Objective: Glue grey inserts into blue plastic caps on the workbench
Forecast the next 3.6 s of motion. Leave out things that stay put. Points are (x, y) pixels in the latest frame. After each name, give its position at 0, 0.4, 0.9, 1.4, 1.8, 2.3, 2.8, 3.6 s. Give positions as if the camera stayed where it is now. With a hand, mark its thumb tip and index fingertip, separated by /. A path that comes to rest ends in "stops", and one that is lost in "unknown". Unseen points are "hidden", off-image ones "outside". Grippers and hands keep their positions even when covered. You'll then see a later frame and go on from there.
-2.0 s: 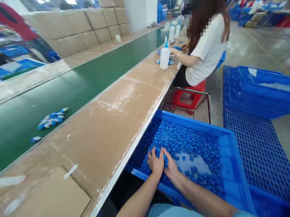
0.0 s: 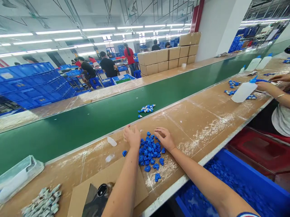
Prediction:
blue plastic cap: hidden hidden (142, 111) (128, 143) (125, 141) hidden hidden hidden
left hand: (134, 128)/(129, 126) (138, 116)/(142, 112) (142, 112)/(142, 111) (128, 146)/(128, 143) (134, 145)/(133, 141) (152, 145)/(147, 139) (201, 209)/(191, 181) outside/(196, 188)
right hand: (155, 134)/(154, 133) (162, 126)/(159, 128) (161, 126)/(158, 128) (152, 140)/(148, 134) (163, 145)/(159, 138) (261, 212)/(260, 209) (220, 200)/(224, 194) outside/(205, 206)

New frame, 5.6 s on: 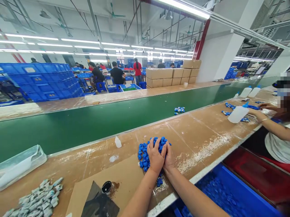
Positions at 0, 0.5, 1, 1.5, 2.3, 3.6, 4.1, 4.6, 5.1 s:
handful of blue plastic caps: (160, 145) (155, 145) (151, 145) stops
blue plastic cap: hidden hidden hidden hidden hidden (122, 183) (115, 188) (114, 185) (106, 185)
grey insert: hidden hidden hidden hidden hidden hidden hidden outside (90, 214)
left hand: (163, 145)/(160, 139) (153, 144)/(152, 140) (152, 150)/(149, 145) (146, 195)/(139, 177) (133, 198)/(130, 182) outside outside outside outside/(95, 205)

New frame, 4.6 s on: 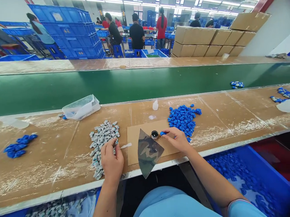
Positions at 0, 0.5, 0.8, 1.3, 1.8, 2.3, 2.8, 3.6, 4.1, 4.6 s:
blue plastic cap: (163, 133) (156, 132) (156, 132) (157, 130) (158, 130) (153, 143) (155, 149) (136, 115) (130, 114) (130, 114)
grey insert: (116, 142) (147, 146) (148, 146) (148, 145) (148, 145) (150, 145) (152, 150) (133, 116) stops
blue plastic cap: hidden hidden hidden hidden hidden hidden hidden (173, 130) (167, 130) (157, 132)
grey insert: hidden hidden hidden hidden hidden hidden hidden hidden (114, 142) (119, 134)
left hand: (120, 145)/(119, 140) (150, 147)/(147, 143) (149, 147)/(148, 143) (148, 148)/(147, 145) (149, 147)/(146, 143) (152, 148)/(149, 143) (153, 151)/(150, 146) (133, 120)/(132, 116) (116, 143)/(114, 140) (119, 137)/(119, 137)
right hand: (163, 135)/(161, 132) (158, 132)/(155, 130) (158, 132)/(155, 131) (159, 131)/(156, 129) (159, 131)/(156, 128) (155, 144)/(152, 141) (156, 151)/(154, 149) (172, 132)/(170, 131) (167, 131)/(166, 130) (159, 134)/(157, 132)

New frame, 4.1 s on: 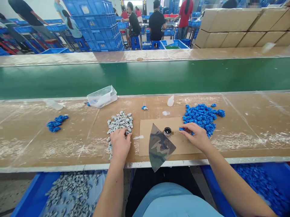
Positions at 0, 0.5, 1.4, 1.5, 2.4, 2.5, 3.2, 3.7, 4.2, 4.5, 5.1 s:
blue plastic cap: (182, 129) (171, 130) (171, 128) (172, 127) (168, 142) (169, 142) (160, 120) (147, 116) stops
grey insert: (127, 132) (133, 126) (161, 137) (162, 138) (165, 143) (165, 143) (156, 121) (148, 114) stops
blue plastic cap: hidden hidden hidden hidden hidden hidden hidden (183, 127) (180, 126) (172, 129) (171, 128)
grey insert: hidden hidden hidden hidden hidden hidden hidden hidden hidden (131, 129) (153, 137)
left hand: (130, 133)/(128, 131) (133, 128)/(133, 128) (162, 140)/(160, 135) (163, 139)/(161, 136) (168, 144)/(164, 142) (169, 145)/(165, 143) (158, 124)/(156, 123) (131, 123)/(131, 120) (131, 134)/(130, 134) (130, 132)/(132, 128) (154, 139)/(153, 134)
right hand: (182, 130)/(180, 128) (173, 131)/(171, 129) (172, 129)/(169, 127) (172, 129)/(170, 127) (169, 143)/(167, 141) (169, 144)/(167, 142) (185, 127)/(180, 126) (184, 127)/(181, 126) (180, 127)/(177, 125) (174, 131)/(171, 128) (172, 129)/(170, 126)

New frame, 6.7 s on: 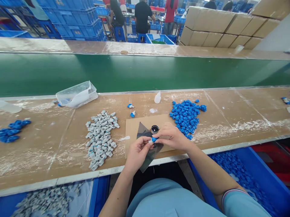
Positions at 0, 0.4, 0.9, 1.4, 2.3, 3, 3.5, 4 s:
blue plastic cap: (154, 139) (155, 138) (139, 112) stops
grey insert: (150, 141) (151, 139) (136, 113) (143, 112) stops
blue plastic cap: hidden hidden hidden (172, 118) (156, 128) (155, 132) (154, 137) (142, 117)
grey insert: hidden hidden hidden (105, 142) (134, 138) (152, 135) (151, 138) (138, 118)
left hand: (154, 143)/(152, 140) (155, 141)/(153, 139) (138, 115)/(136, 114) (108, 141)/(109, 140) (136, 138)/(135, 135) (153, 137)/(149, 132) (154, 140)/(151, 134) (141, 120)/(137, 117)
right hand: (155, 141)/(153, 138) (155, 141)/(154, 138) (174, 118)/(173, 117) (171, 118)/(171, 117) (158, 128)/(155, 127) (156, 133)/(153, 130) (156, 139)/(154, 137) (167, 120)/(165, 120)

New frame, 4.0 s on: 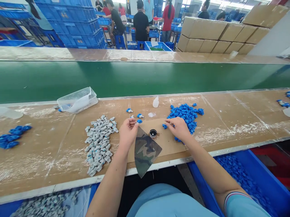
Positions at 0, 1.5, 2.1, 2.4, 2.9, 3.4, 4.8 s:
blue plastic cap: (140, 121) (133, 114) stops
grey insert: (136, 122) (130, 115) stops
blue plastic cap: (165, 126) (154, 133) (156, 131) (154, 136) (154, 140) (154, 140) (137, 120)
grey insert: hidden (135, 142) (150, 138) (151, 140) (151, 141) (151, 142) (135, 119)
left hand: (139, 124)/(136, 122) (135, 144)/(136, 140) (151, 139)/(148, 134) (152, 140)/(149, 135) (152, 142)/(148, 136) (153, 142)/(150, 137) (112, 145)/(113, 143)
right hand: (164, 124)/(163, 124) (156, 133)/(153, 131) (156, 133)/(153, 130) (155, 138)/(151, 135) (155, 142)/(152, 139) (155, 143)/(152, 140) (163, 130)/(159, 127)

